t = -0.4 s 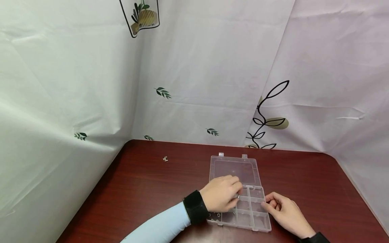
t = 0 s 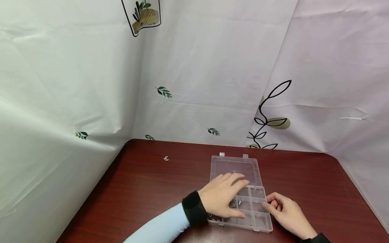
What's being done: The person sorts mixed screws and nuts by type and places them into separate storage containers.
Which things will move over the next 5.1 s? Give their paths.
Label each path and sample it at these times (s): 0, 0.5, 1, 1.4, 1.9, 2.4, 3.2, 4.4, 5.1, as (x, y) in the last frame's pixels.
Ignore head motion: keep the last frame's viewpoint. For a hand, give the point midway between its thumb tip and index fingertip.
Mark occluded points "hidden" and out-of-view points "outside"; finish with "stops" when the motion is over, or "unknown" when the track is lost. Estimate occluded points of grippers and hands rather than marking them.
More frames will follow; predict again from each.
left hand: (248, 200) (211, 160) (172, 152) (166, 159) (165, 161) (164, 161) (208, 166) (228, 176) (176, 163)

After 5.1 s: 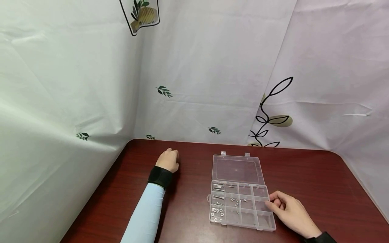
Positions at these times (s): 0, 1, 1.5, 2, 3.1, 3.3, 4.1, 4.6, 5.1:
left hand: (178, 162) (201, 165) (239, 194) (253, 201) (175, 158) (174, 160) (179, 160) (216, 170) (244, 195)

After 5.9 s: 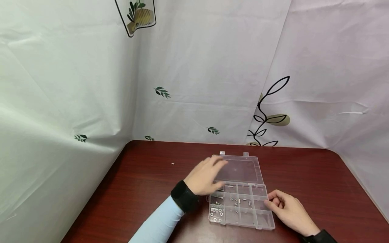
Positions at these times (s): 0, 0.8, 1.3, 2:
left hand: (228, 174) (180, 161) (174, 162) unknown

